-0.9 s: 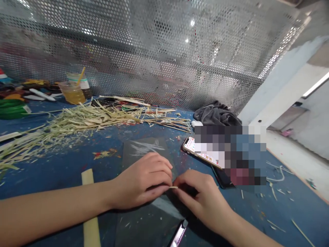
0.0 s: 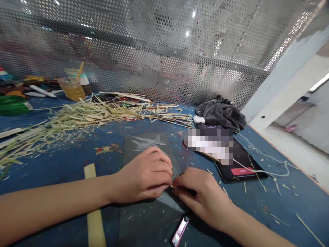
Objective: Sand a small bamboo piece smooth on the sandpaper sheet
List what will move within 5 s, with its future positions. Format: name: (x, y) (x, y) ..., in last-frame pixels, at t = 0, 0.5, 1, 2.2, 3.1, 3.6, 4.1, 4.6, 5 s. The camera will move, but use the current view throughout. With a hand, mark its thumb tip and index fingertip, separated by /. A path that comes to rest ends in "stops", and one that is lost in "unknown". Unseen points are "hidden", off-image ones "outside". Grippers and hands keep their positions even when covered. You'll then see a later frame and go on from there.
small bamboo piece: (173, 186) (174, 183) (173, 181) (172, 190) (165, 201) (166, 194) (169, 189) (172, 183) (173, 185)
pink craft knife: (180, 231) (180, 231) (180, 231) (193, 216) (193, 191) (193, 198) (186, 180) (183, 163) (183, 163)
left hand: (169, 184)/(172, 187) (169, 179)/(170, 184) (168, 177)/(168, 181) (167, 184)/(169, 190) (169, 192)/(165, 191) (172, 189)/(166, 188) (173, 174)/(168, 174) (174, 181)/(171, 181) (174, 181)/(171, 182)
right hand: (176, 190)/(173, 197) (175, 186)/(176, 182) (180, 171)/(192, 161) (202, 214)/(204, 215) (195, 185)/(201, 191) (217, 148)/(211, 145) (184, 188)/(198, 195) (179, 185)/(180, 183) (177, 186)/(177, 194)

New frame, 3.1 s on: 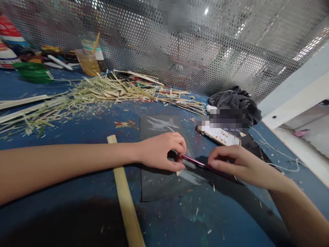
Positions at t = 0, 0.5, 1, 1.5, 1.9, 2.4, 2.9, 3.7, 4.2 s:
small bamboo piece: (179, 172) (180, 167) (183, 162) (187, 157) (188, 159) (191, 156) (190, 156) (184, 164) (189, 158)
pink craft knife: (206, 167) (206, 172) (199, 158) (195, 144) stops
left hand: (183, 166)/(179, 164) (186, 164)/(180, 162) (189, 150)/(183, 150) (190, 156)/(186, 156) (190, 155)/(186, 157) (188, 153)/(188, 157) (189, 157)/(188, 154) (184, 163)/(180, 161) (187, 159)/(189, 150)
right hand: (209, 162)/(212, 169) (230, 135)/(224, 132) (195, 165)/(208, 172) (192, 161)/(192, 160) (192, 161)/(189, 168) (197, 154)/(197, 161) (194, 157)/(195, 166) (184, 167)/(186, 173) (193, 158)/(190, 162)

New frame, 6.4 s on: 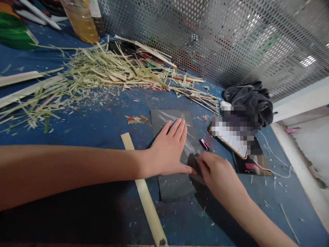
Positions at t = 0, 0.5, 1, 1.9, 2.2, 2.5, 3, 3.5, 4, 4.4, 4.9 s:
left hand: (196, 172)/(187, 127) (195, 170)/(185, 127) (198, 172)/(185, 126) (195, 169)/(185, 126) (196, 168)/(185, 125) (194, 166)/(185, 125) (195, 166)/(183, 125) (192, 164)/(182, 125) (190, 163)/(182, 125) (192, 165)/(184, 124) (192, 164)/(182, 124)
right hand: (203, 160)/(199, 168) (203, 166)/(200, 177) (196, 142)/(194, 148) (206, 166)/(204, 177) (189, 117)/(185, 120) (210, 175)/(203, 182) (193, 122)/(188, 124) (198, 137)/(191, 138) (207, 175)/(197, 177) (188, 114)/(184, 113) (200, 143)/(193, 141)

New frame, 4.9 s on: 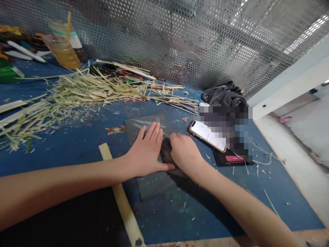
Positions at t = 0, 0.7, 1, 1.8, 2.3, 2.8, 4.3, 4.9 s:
dark gray sandpaper sheet: (155, 156) (155, 155) (154, 155) (153, 156) (153, 158) (152, 158) (159, 172) (160, 169)
left hand: (173, 167)/(162, 131) (174, 167)/(161, 131) (174, 167)/(160, 131) (174, 167)/(161, 131) (175, 167)/(161, 131) (174, 167)/(161, 131) (171, 185)/(175, 149) (171, 184)/(175, 148)
right hand: (178, 145)/(173, 145) (180, 149)/(176, 149) (169, 124)/(167, 123) (166, 124)/(164, 125) (174, 137)/(172, 142) (183, 163)/(179, 171) (177, 159)/(180, 162) (176, 160)/(175, 154)

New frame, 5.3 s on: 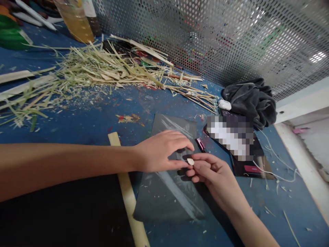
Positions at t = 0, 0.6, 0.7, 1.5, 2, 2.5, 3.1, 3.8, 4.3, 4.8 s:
small bamboo piece: (191, 162) (190, 164) (189, 165) hidden hidden hidden hidden hidden (189, 152) hidden
dark gray sandpaper sheet: (172, 168) (172, 168) (172, 168) (178, 166) (179, 165) (179, 166) (181, 166) (179, 166) (178, 166) (177, 165)
left hand: (189, 167)/(193, 155) (188, 162)/(188, 165) (189, 167)/(192, 158) (187, 174)/(185, 134) (186, 169)/(181, 128) stops
right hand: (193, 162)/(191, 158) (191, 164)/(186, 167) (190, 165)/(187, 168) (187, 139)/(185, 141) (209, 177)/(203, 180) (187, 131)/(187, 133) (186, 122)/(186, 127) (180, 142)/(180, 143) (193, 155)/(188, 149) (193, 152)/(189, 156)

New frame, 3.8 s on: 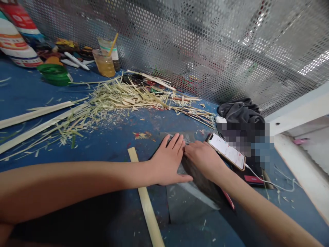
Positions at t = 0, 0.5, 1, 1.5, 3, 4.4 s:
right hand: (187, 154)/(186, 155) (199, 165)/(194, 160) (199, 162)/(195, 166) (205, 175)/(199, 177) (203, 168)/(201, 177) (190, 135)/(187, 137)

